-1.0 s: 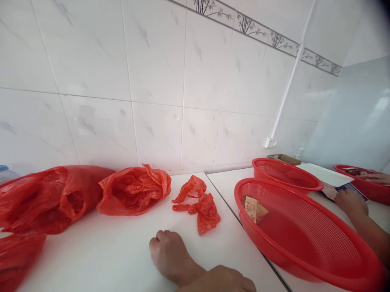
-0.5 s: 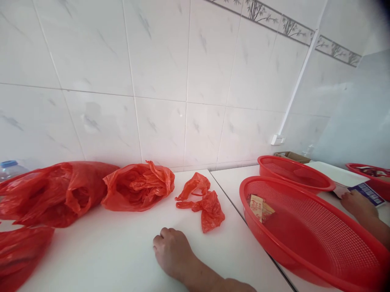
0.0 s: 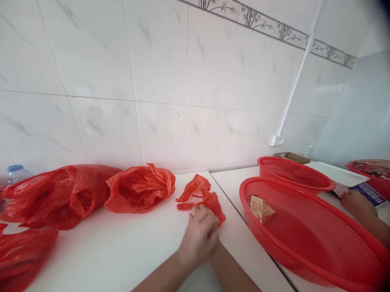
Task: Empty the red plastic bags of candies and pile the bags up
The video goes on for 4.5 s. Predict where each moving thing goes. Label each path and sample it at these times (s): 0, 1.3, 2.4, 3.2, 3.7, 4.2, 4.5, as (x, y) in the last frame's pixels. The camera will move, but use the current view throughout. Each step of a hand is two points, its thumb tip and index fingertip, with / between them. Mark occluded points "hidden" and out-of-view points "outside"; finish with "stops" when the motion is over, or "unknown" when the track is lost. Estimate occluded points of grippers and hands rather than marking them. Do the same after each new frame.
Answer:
red plastic bag: (213, 206) (182, 254) (158, 226) (152, 232) (153, 238) (163, 239) (165, 230)
red plastic bag: (195, 187) (200, 184) (195, 178) stops
left hand: (228, 240)/(231, 237) (152, 278)/(165, 248) (134, 262)/(127, 262) (143, 248)/(138, 264) (153, 254)/(145, 259) (132, 242)/(133, 243) (125, 243)/(125, 230)
right hand: (188, 217)/(186, 222) (201, 199)/(204, 191) (198, 214)/(201, 211) (165, 234)/(165, 240) (159, 261)/(160, 256) (200, 212)/(202, 213) (198, 210)/(201, 214)

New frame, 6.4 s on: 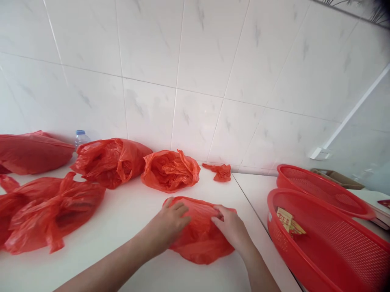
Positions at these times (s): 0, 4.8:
red plastic bag: (200, 232) (198, 251)
left hand: (180, 232)/(187, 228) (171, 226)/(172, 217)
right hand: (214, 217)/(212, 208) (282, 199)/(279, 195)

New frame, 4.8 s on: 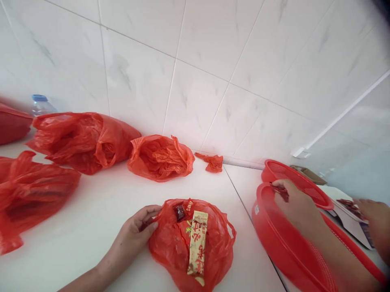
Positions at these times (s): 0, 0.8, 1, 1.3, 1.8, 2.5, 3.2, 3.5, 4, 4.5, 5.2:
red plastic bag: (190, 246) (189, 248) (194, 245) (208, 220) (188, 204) (190, 202) (195, 207) (196, 217) (196, 218) (200, 230) (194, 228)
long yellow snack packet: (198, 246) (198, 246) (200, 236) hidden hidden hidden hidden hidden hidden hidden hidden
dark red candy packet: (282, 192) (184, 241) (187, 243) hidden hidden hidden hidden hidden hidden hidden hidden
left hand: (161, 220)/(163, 209) (161, 220)/(162, 209) (166, 201)/(165, 190) (167, 158)/(163, 144) (163, 171)/(172, 146) (159, 211)/(156, 185) (182, 199)/(180, 192) (187, 209)/(186, 192) (167, 193)/(172, 195) (187, 214)/(191, 201) (172, 198)/(176, 201)
right hand: (276, 196)/(272, 192) (222, 231)/(226, 229) (238, 209)/(238, 219) (291, 176)/(284, 179) (251, 168)/(248, 171) (233, 185)/(230, 174) (225, 203)/(224, 188) (218, 206)/(215, 196) (236, 198)/(227, 197) (229, 211)/(231, 187) unknown

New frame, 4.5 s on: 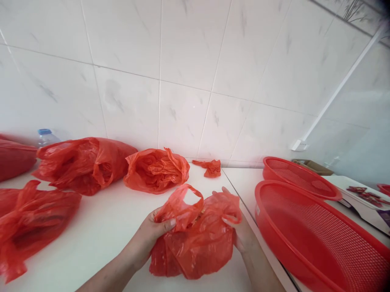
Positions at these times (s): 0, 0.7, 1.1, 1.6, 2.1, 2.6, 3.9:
red plastic bag: (195, 238) (192, 236) (190, 239) (192, 242) (191, 253) (197, 259) (202, 260)
left hand: (178, 222)/(184, 209) (167, 209)/(172, 211) (171, 213)/(175, 211) (171, 213)/(175, 214) unknown

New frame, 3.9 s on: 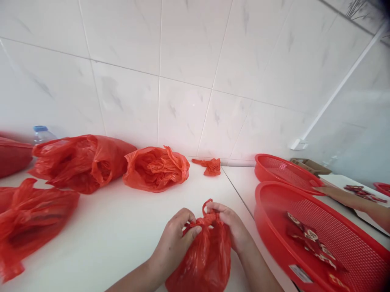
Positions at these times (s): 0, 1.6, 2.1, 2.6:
red plastic bag: (203, 258) outside (50, 199) (50, 199)
red plastic bag: (211, 166) (211, 166) (212, 165) (208, 175)
left hand: (196, 227)/(195, 231) outside unknown
right hand: (215, 216)/(209, 209) (212, 202)/(212, 197) (202, 181)/(208, 170) (216, 189)/(211, 188)

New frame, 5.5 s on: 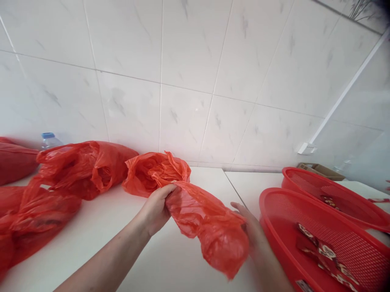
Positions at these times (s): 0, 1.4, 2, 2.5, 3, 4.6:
red plastic bag: (208, 225) (214, 239) (195, 223) (196, 229) (195, 237) (201, 242)
left hand: (179, 188)/(174, 195) (225, 252)/(220, 259) (154, 180)/(143, 166) (174, 216)/(183, 193) (188, 205)/(184, 209) unknown

